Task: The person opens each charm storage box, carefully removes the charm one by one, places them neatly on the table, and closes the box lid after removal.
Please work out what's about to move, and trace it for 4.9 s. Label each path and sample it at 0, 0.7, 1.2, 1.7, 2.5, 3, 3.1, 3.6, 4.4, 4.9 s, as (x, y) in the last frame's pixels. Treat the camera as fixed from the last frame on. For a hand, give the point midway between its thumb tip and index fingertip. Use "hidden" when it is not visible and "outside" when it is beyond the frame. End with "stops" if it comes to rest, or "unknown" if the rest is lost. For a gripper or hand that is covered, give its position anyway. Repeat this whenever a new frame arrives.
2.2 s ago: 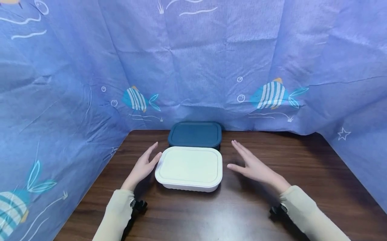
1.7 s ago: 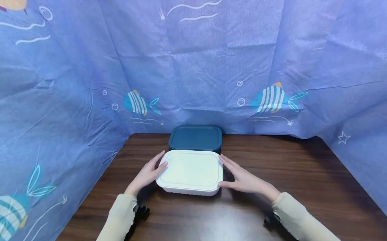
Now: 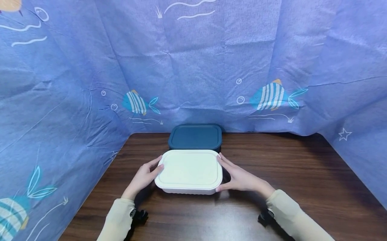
white plastic box lid: (189, 169) (186, 159) (187, 152) (192, 149) (207, 146) (207, 146) (207, 146) (201, 138) (157, 112) (139, 119)
left hand: (162, 161) (157, 152) (159, 145) (164, 142) (183, 150) (187, 157) (187, 156) (182, 152) (138, 135) (115, 130)
right hand: (216, 172) (215, 162) (216, 159) (222, 149) (235, 141) (238, 138) (237, 136) (232, 121) (180, 129) (164, 136)

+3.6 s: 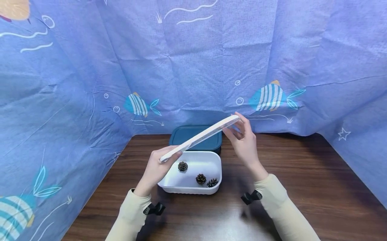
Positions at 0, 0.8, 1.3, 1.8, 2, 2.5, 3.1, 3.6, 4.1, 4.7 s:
white plastic box lid: (200, 138) (157, 113) (140, 121) (127, 135) (125, 141) (129, 151) (135, 157) (138, 162) (142, 161) (143, 158)
left hand: (182, 152) (139, 135) (117, 130) (105, 137) (104, 142) (109, 151) (115, 157) (120, 162) (123, 163) (124, 161)
right hand: (230, 122) (180, 130) (164, 137) (150, 150) (145, 158) (142, 170) (142, 177) (144, 181) (147, 179) (147, 178)

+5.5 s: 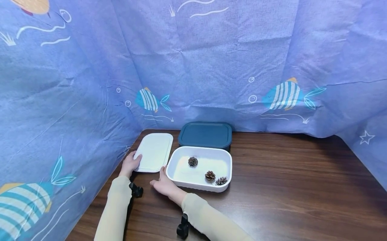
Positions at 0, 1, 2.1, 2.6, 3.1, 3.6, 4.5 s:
left hand: (136, 155) (137, 155) (137, 140) (152, 133) (170, 134) (178, 136) (181, 135)
right hand: (156, 175) (154, 176) (161, 150) (197, 130) (221, 134) (224, 136) (226, 135)

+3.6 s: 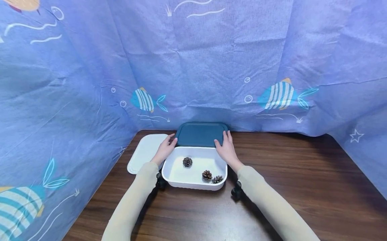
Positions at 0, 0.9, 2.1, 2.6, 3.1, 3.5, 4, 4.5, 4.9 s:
dark teal plastic box lid: (202, 134) (202, 133) (200, 134) (199, 130) (200, 123) (204, 116) (237, 107) (248, 106) (251, 104)
left hand: (175, 136) (177, 135) (174, 136) (173, 132) (172, 126) (175, 120) (204, 124) (213, 133) (216, 131)
right hand: (221, 135) (223, 135) (221, 135) (222, 130) (226, 123) (234, 116) (270, 95) (283, 85) (287, 83)

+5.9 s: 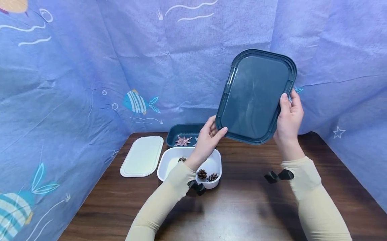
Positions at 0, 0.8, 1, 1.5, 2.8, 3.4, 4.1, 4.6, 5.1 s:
dark teal plastic box lid: (256, 96) (266, 126) (263, 133) (257, 142) (246, 148) (244, 153) (242, 157) stops
left hand: (226, 121) (243, 126) (241, 133) (236, 142) (227, 149) (226, 154) (226, 159) (230, 161) (232, 162)
right hand: (287, 88) (292, 114) (287, 122) (276, 131) unknown

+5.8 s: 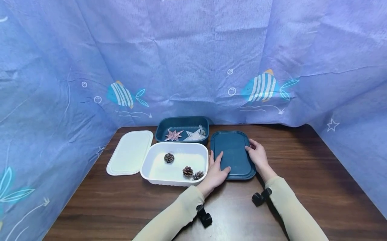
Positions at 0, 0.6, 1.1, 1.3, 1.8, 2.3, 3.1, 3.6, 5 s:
right hand: (249, 143) (251, 144) (251, 145) (252, 144) (251, 145) (250, 142) (227, 108) (188, 120) (168, 163)

